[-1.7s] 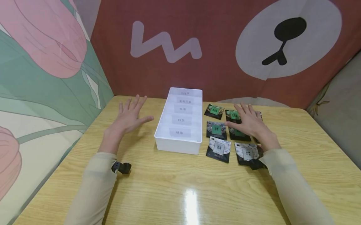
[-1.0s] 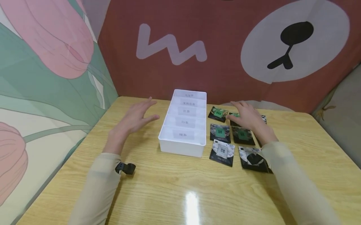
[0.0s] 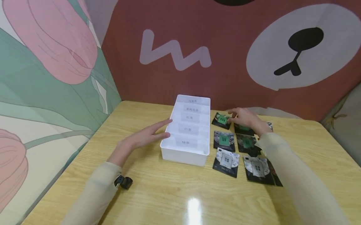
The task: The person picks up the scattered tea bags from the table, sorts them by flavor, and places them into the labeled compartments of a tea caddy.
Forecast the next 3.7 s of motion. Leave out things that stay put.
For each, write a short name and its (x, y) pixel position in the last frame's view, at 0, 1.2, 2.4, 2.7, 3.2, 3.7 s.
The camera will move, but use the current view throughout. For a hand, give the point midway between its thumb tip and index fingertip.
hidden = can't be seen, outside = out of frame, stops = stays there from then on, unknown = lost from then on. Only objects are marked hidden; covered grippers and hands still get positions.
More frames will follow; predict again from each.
green and yellow tea bag: (222, 121) (222, 122) (223, 109) (224, 101) (216, 93) (204, 93)
left hand: (172, 127) (171, 136) stops
right hand: (229, 117) (229, 119) (235, 102) (237, 95) (229, 87) (217, 86)

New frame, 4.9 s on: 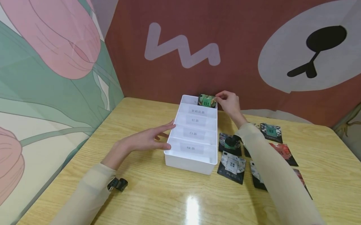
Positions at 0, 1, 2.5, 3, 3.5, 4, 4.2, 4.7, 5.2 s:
right hand: (217, 97) (223, 99) (240, 118) (246, 121) (258, 122) (257, 125) stops

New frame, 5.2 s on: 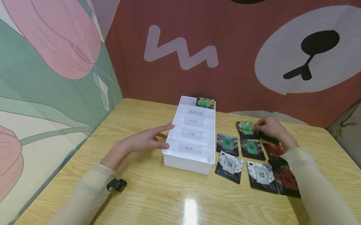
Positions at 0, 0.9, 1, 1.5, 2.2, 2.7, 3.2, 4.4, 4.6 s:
green and yellow tea bag: (247, 129) (239, 115) (238, 113) (233, 102) (216, 95) (207, 96) (205, 101) stops
right hand: (255, 129) (252, 114) (251, 113) (246, 102) (229, 92) (219, 94) (215, 99) (212, 108) (212, 104)

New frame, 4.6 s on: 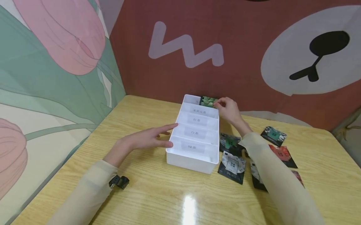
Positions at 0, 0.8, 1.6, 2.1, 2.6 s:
right hand: (216, 104) (221, 101) (229, 106) (247, 110) (262, 120)

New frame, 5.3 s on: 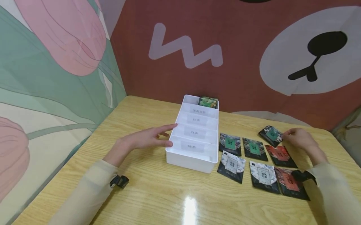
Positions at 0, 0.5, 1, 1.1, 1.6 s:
teal and black floral tea bag: (271, 135) (263, 124) (248, 109) (243, 107) (221, 102)
right hand: (287, 136) (280, 123) (266, 106) (261, 104) (238, 98)

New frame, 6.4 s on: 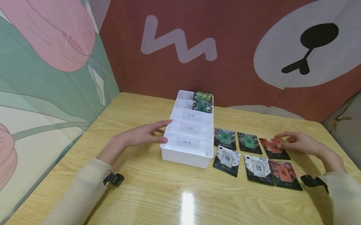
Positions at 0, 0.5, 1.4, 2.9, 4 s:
red and black tea bag: (275, 149) (274, 148) (278, 140) (233, 106) (200, 106)
right hand: (278, 141) (280, 143) (287, 132) (247, 100) (215, 98)

